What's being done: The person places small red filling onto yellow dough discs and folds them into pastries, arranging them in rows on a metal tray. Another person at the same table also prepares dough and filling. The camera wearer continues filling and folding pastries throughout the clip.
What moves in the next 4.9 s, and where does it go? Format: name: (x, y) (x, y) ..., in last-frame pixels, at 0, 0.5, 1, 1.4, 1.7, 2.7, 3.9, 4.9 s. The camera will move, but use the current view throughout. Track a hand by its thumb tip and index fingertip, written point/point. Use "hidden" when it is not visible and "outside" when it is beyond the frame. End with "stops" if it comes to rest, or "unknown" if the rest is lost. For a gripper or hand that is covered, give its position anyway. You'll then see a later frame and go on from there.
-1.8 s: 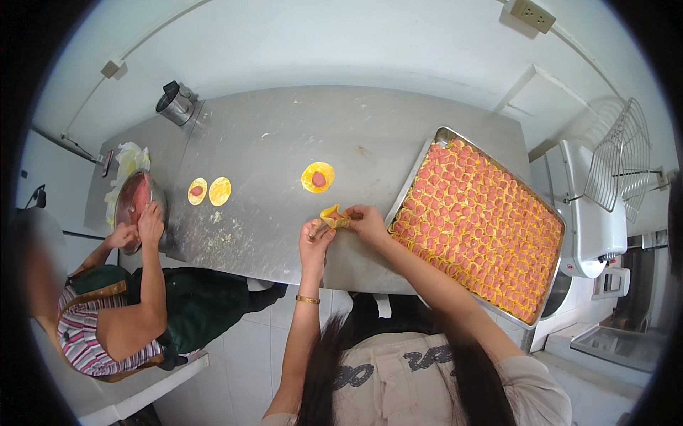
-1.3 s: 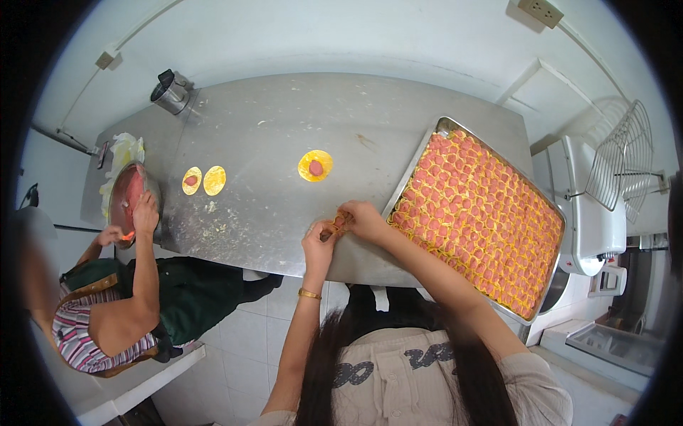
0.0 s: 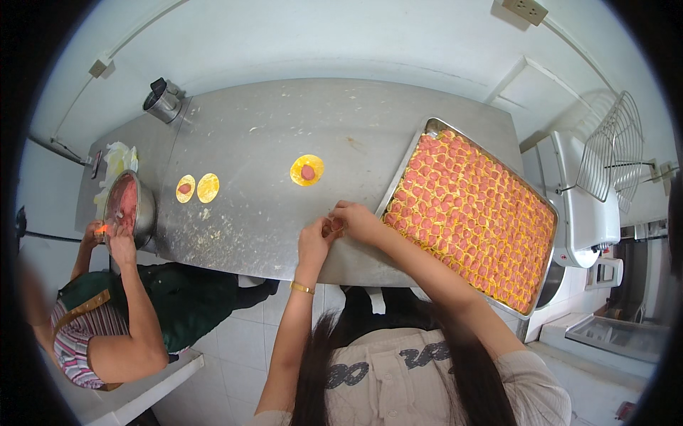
yellow dumpling with red filling: (332, 226) (323, 229) (351, 211) (436, 126) (428, 132) hidden hidden hidden
left hand: (338, 232)/(331, 225) (324, 229)/(323, 224) (338, 205)/(348, 201) (326, 225)/(321, 218) (331, 232)/(327, 226) (333, 233)/(329, 225) (334, 232)/(329, 225) (290, 203)/(282, 201)
right hand: (341, 228)/(333, 219) (335, 227)/(328, 221) (356, 211)/(347, 200) (439, 130)/(429, 121) (438, 135)/(424, 132) (436, 139)/(424, 137) (435, 141)/(426, 142) (428, 137)/(430, 139)

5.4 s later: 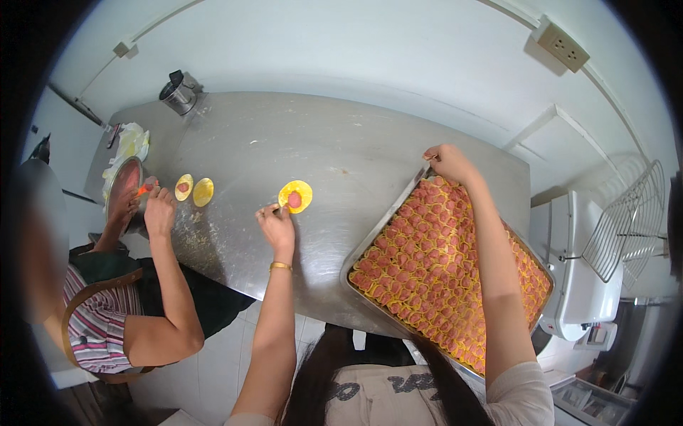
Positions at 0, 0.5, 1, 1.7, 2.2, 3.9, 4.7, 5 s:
yellow dough disc with red filling: (295, 197) (294, 205) (311, 226) (311, 220) (319, 231) hidden (430, 165) (428, 171)
left hand: (282, 209)/(278, 210) (290, 217)/(285, 215) (302, 231)/(301, 223) (305, 227)/(303, 228) (315, 240)/(311, 232) (422, 179)/(424, 175) (424, 169)/(423, 163) (428, 163)/(429, 157)
right hand: (427, 166)/(419, 162) (306, 205)/(308, 198) (325, 225)/(324, 215) (323, 225)/(325, 214) (328, 234)/(329, 224) (522, 259)/(525, 251) (495, 207)/(492, 198) (493, 209)/(492, 196)

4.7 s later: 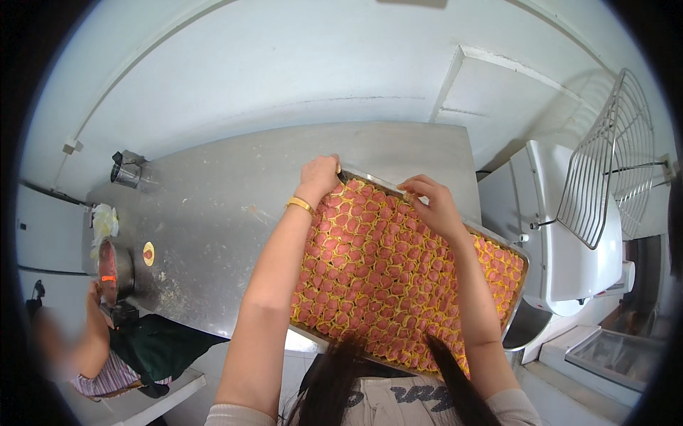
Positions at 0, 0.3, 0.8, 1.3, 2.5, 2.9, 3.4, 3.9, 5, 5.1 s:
yellow dough disc with red filling: (338, 170) (336, 178) (319, 214) (301, 231) (397, 158) stops
yellow dumpling with red filling: hidden hidden hidden hidden hidden hidden (255, 285) (246, 293) stops
left hand: (334, 176)/(333, 170) (331, 171)/(334, 163) (305, 210)/(318, 208) (285, 230)/(302, 228) (311, 201)/(321, 191) (318, 188)/(332, 183) (265, 291)/(266, 287) (272, 298)/(274, 295) (279, 302)/(278, 299) (278, 303)/(278, 299)
right hand: (412, 197)/(404, 188) (411, 200)/(405, 185) (319, 230)/(316, 202) (309, 230)/(305, 214) (373, 202)/(357, 191) (353, 190)/(343, 190) (332, 237)/(327, 230) (311, 300)/(309, 291) (303, 311)/(304, 303) (301, 307)/(302, 297)

